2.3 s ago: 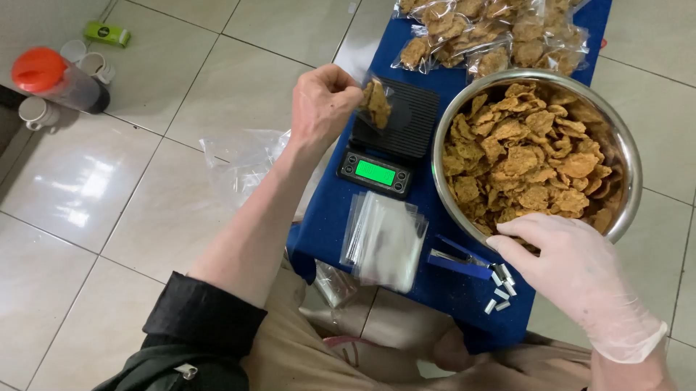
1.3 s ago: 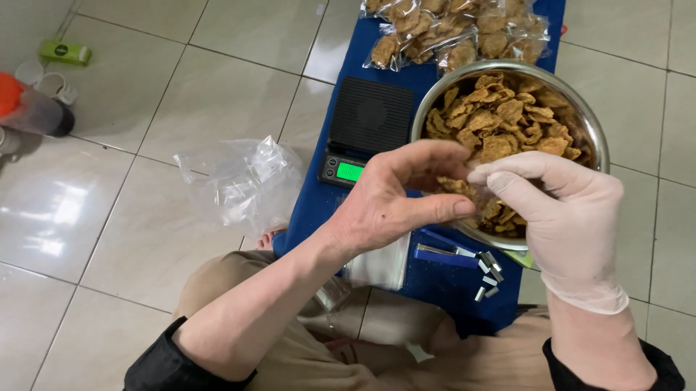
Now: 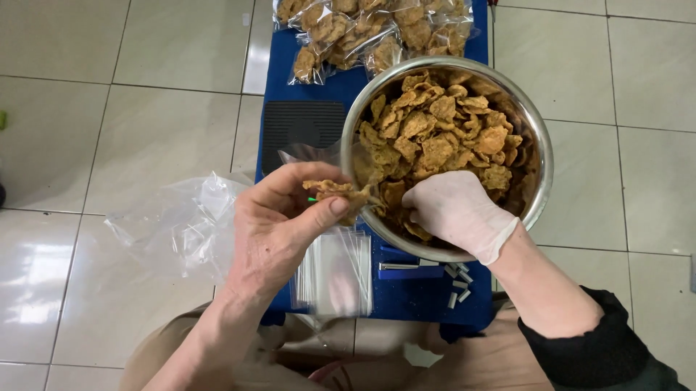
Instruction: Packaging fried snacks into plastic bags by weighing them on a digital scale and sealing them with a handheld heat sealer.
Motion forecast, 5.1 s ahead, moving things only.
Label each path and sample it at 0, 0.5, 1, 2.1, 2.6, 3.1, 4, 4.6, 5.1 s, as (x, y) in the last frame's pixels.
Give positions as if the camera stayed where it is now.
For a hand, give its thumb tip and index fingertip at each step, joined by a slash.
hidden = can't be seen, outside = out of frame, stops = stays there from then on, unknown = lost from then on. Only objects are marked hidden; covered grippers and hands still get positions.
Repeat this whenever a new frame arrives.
small clear bag of fried snacks: (339, 195) (350, 198) (355, 207) (329, 211) (341, 204) (350, 204) (357, 209) (371, 214) (393, 234)
left hand: (345, 207)/(343, 179) (356, 214)/(355, 186) (364, 230)/(359, 195) (346, 223)/(340, 184) (357, 217)/(350, 182) (355, 219)/(354, 186) (357, 234)/(352, 193) (365, 239)/(362, 200) (392, 260)/(393, 219)
right hand: (413, 210)/(408, 213) (421, 224)/(412, 236) (395, 226)/(395, 233) (452, 227)/(427, 235) (427, 215)/(417, 224) (426, 230)/(424, 240) (405, 253)/(399, 239) (421, 212)/(410, 199) (421, 239)/(413, 223)

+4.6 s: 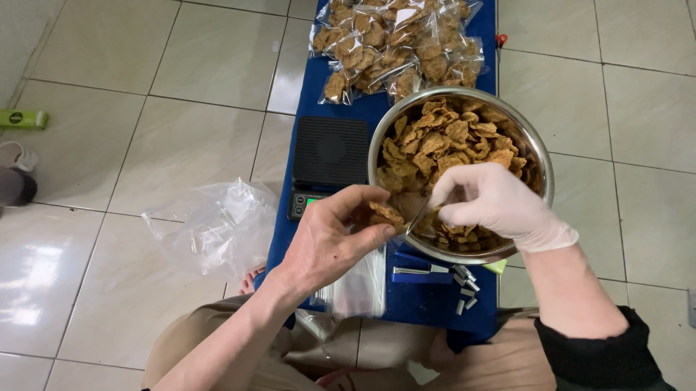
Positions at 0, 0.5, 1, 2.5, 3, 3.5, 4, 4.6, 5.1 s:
small clear bag of fried snacks: (394, 213) (414, 228) (422, 228) (429, 240) (438, 241) (444, 245) (447, 250) (440, 239) (442, 241)
left hand: (390, 231)/(389, 198) (412, 252)/(414, 216) (416, 245)/(421, 210) (438, 218)/(425, 197) (428, 207)/(439, 200) (427, 212)/(438, 206) (420, 219)/(437, 213) (422, 212)/(434, 201) (421, 210)/(432, 205)
right hand: (436, 216)/(427, 203) (439, 233)/(433, 217) (454, 239)/(447, 206) (455, 204)/(456, 187) (462, 206)/(465, 192) (472, 212)/(478, 207) (491, 227)/(473, 215) (462, 207)/(461, 197) (468, 207)/(471, 201)

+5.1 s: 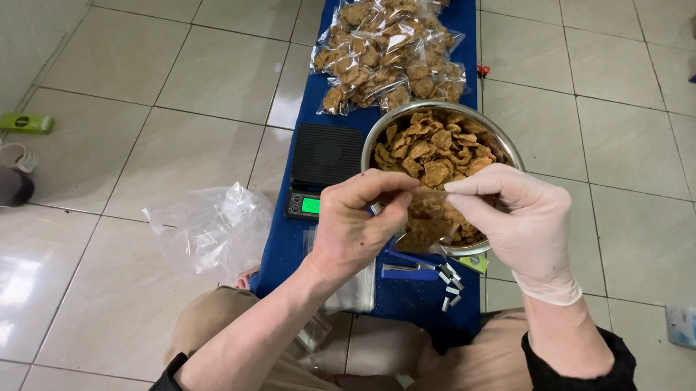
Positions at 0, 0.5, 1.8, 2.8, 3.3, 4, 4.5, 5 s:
small clear bag of fried snacks: (426, 223) (427, 225) (426, 226) (404, 234) (371, 228) (360, 237) (351, 212) (382, 208)
blue stapler: (410, 268) (410, 268) (410, 268) (410, 268) (410, 268) (394, 267) (403, 282) (479, 206)
left hand: (408, 195)/(417, 188) (396, 198)/(418, 197) (418, 203)/(417, 200) (408, 205)/(407, 204) (376, 201)/(363, 182) (366, 214)/(359, 188) (353, 190)/(343, 166) (389, 187)/(373, 189)
right hand: (449, 194)/(451, 187) (456, 196)/(457, 201) (450, 197)/(452, 179) (423, 210)/(426, 180) (437, 211)/(429, 189) (394, 283)/(402, 238) (398, 299)/(398, 270) (468, 229)/(453, 184)

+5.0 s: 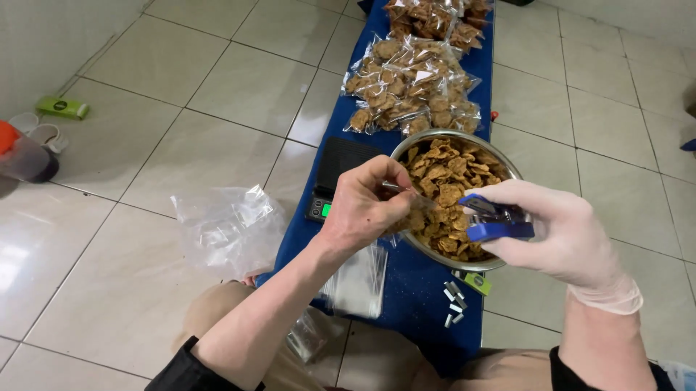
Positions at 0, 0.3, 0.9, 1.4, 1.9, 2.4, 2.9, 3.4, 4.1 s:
small clear bag of fried snacks: (411, 212) (423, 225) (433, 229) hidden hidden hidden hidden hidden (420, 240)
blue stapler: (496, 220) (473, 226) (468, 238) (458, 242) (453, 245) (454, 248) (446, 248) stops
left hand: (419, 194)/(405, 194) (422, 212)/(425, 212) (430, 218)/(436, 213) (428, 226)/(436, 218) (422, 236)/(435, 224) (422, 236)/(435, 228) (421, 239)/(432, 230) (420, 234)/(430, 227) (415, 225)/(426, 229)
right hand: (484, 241)/(475, 198) (469, 239)/(453, 207) (465, 245)/(463, 234) (458, 247)/(448, 229) (456, 253)/(451, 235) (451, 259)/(455, 239) (452, 255)/(458, 245) (451, 251)/(454, 249) (453, 248)/(462, 247)

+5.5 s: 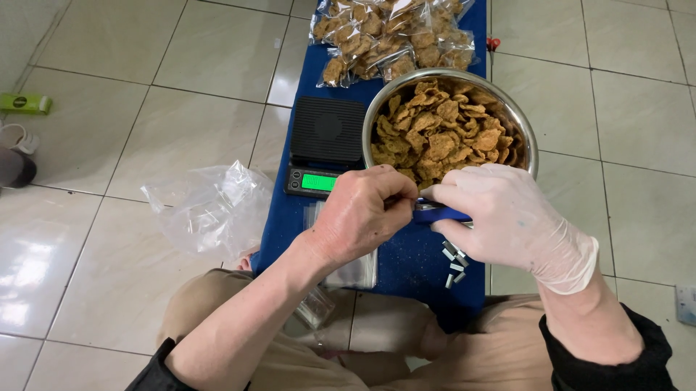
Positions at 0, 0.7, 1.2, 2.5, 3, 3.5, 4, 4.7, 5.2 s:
small clear bag of fried snacks: hidden hidden (381, 183) (374, 175) (388, 141) (440, 45) (445, 48) stops
blue stapler: (440, 211) (434, 212) (453, 227) (407, 259) stops
left hand: (404, 199)/(413, 203) (403, 202)/(415, 205) (362, 160)/(377, 161) (359, 143)/(360, 147) (348, 142)/(349, 116) (342, 140)/(341, 117) (350, 135)/(351, 111) (406, 187)/(403, 191) (401, 193)/(398, 205)
right hand: (437, 217)/(449, 209) (438, 215)/(444, 208) (447, 242)/(428, 200) (430, 194)/(434, 161) (410, 123)/(399, 118) (466, 23)/(457, 16) (406, 84)/(422, 13) (385, 202)/(403, 128) (401, 206)/(409, 134)

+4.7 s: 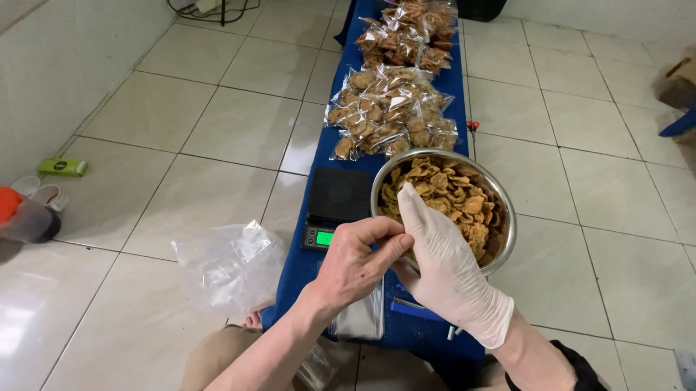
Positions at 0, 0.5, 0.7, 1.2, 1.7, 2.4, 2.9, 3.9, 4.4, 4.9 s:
left hand: (411, 239)/(408, 243) (407, 244)/(406, 254) (419, 242)/(421, 232) (408, 245)/(406, 250) (397, 228)/(398, 218) (378, 239)/(381, 248) (406, 255)/(405, 266) (419, 269)/(423, 275) (430, 274)/(423, 284) (421, 277)/(423, 281)
right hand: (392, 253)/(407, 196) (406, 256)/(411, 200) (407, 244)/(407, 200) (406, 254)/(398, 210) (400, 274)/(402, 202) (387, 297)/(381, 220) (396, 262)/(400, 265) (427, 302)/(412, 295) (440, 296)/(426, 303) (457, 329)/(402, 304)

